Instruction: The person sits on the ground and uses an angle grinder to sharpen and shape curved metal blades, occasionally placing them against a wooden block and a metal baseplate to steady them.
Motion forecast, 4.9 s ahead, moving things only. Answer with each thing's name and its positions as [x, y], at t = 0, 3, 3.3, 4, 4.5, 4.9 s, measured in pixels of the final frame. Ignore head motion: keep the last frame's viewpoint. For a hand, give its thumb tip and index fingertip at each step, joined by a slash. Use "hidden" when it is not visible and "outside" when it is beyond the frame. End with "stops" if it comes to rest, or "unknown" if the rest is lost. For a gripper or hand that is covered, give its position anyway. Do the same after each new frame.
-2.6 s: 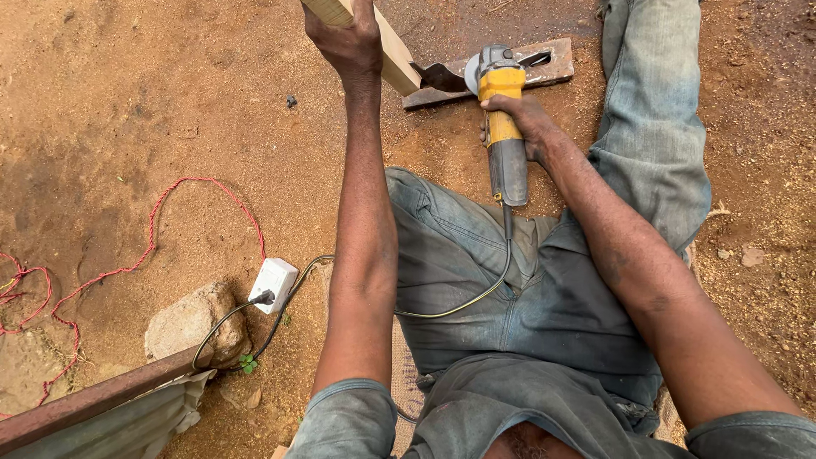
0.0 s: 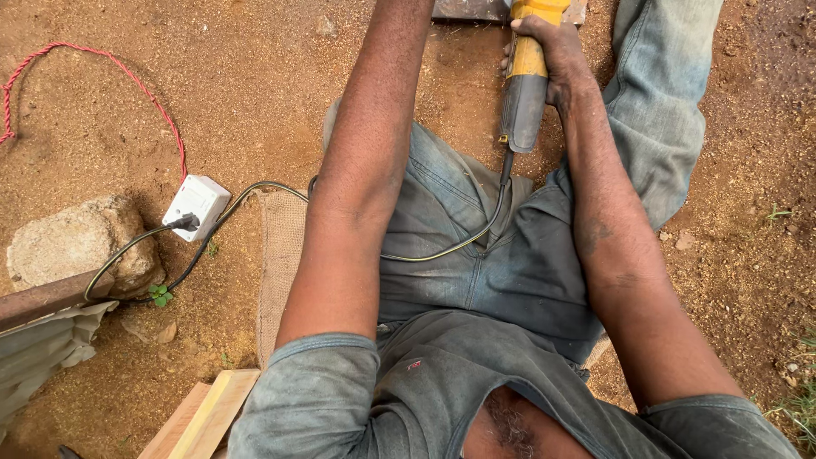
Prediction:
yellow and grey angle grinder: [530, 54] hidden hidden [628, 101] [586, 82] [586, 74]
curved sickle blade with wooden handle: hidden [417, 86] [437, 64] [419, 78] stops

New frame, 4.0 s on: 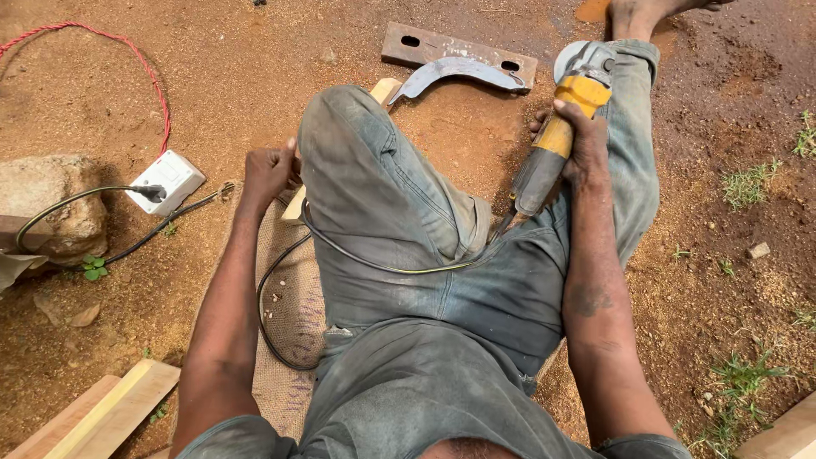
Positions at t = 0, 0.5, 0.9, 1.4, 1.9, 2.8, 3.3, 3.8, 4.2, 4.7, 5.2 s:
yellow and grey angle grinder: [561, 128] [524, 123] [523, 119] [528, 119] [524, 118] [524, 120] [521, 118] [518, 117] [525, 115] [531, 123] [531, 118]
left hand: [297, 146]/[292, 169] [528, 134]/[515, 158] [524, 135]/[523, 168] [529, 131]/[526, 170] [526, 135]/[527, 171] [523, 134]/[522, 169] [525, 134]/[524, 169] [523, 136]/[521, 169] [529, 137]/[526, 170] stops
right hand: [564, 102]/[556, 101] [514, 102]/[519, 101] [510, 110]/[512, 109] [518, 109]/[520, 110] [515, 111]/[517, 112] [510, 107]/[513, 108] [507, 104]/[510, 106] [507, 108]/[511, 110] [513, 108]/[517, 109] stops

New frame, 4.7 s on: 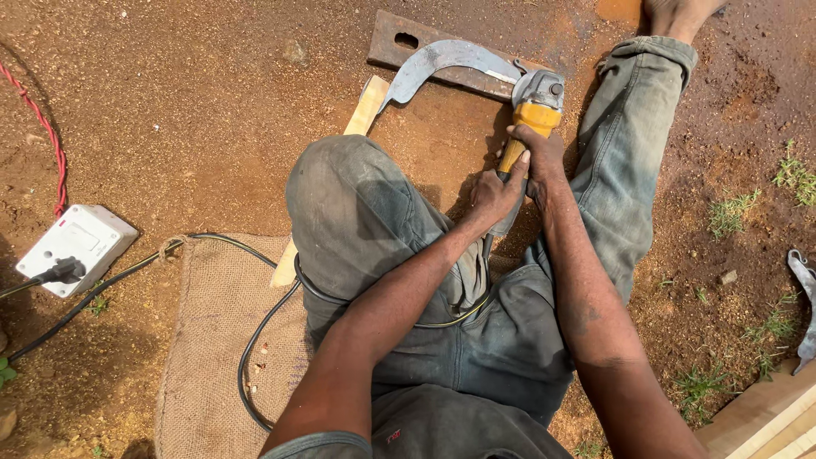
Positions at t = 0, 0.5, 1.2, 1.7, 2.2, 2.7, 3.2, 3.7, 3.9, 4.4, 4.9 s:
yellow and grey angle grinder: [524, 142] [526, 136] [509, 123] [498, 114] [479, 110] [477, 118] [477, 116] [460, 123] [468, 126] [467, 115] [451, 131]
left hand: [523, 160]/[508, 190] [521, 160]/[508, 188] [506, 139]/[505, 169] [500, 132]/[504, 164] [486, 131]/[493, 157] [483, 134]/[484, 156] [481, 131]/[484, 156] [478, 138]/[473, 153] [477, 136]/[467, 147] [477, 131]/[470, 142] [472, 139]/[456, 141]
right hand: [513, 127]/[514, 124] [514, 125]/[516, 123] [490, 114]/[495, 106] [486, 104]/[492, 95] [465, 111]/[475, 102] [456, 121]/[472, 102] [454, 118]/[462, 105] [447, 127]/[452, 110] [448, 130]/[450, 110] [449, 120]/[453, 109] [437, 135]/[437, 111]

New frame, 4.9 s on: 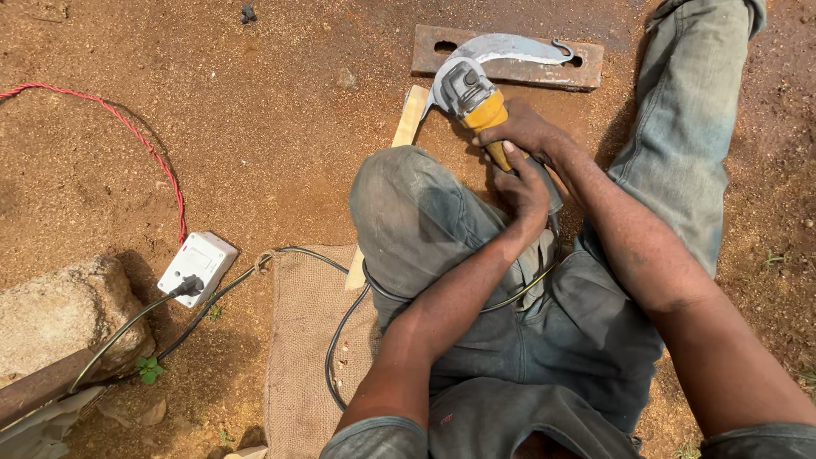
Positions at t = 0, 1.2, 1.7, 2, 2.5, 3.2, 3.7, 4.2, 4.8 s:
yellow and grey angle grinder: [497, 133] [540, 110] [542, 106] [543, 105] [548, 111] [550, 112] [554, 110] [560, 110] [558, 105]
left hand: [516, 139]/[505, 142] [544, 123]/[543, 151] [545, 119]/[546, 150] [545, 117]/[540, 145] [547, 126]/[551, 155] [555, 129]/[553, 157] [555, 125]/[553, 155] [561, 124]/[558, 152] [562, 123]/[563, 153]
right hand: [484, 139]/[483, 116] [520, 104]/[524, 100] [524, 100]/[533, 94] [520, 100]/[526, 92] [528, 104]/[536, 99] [538, 105]/[545, 101] [535, 103]/[544, 95] [541, 101]/[547, 95] [542, 98]/[550, 92]

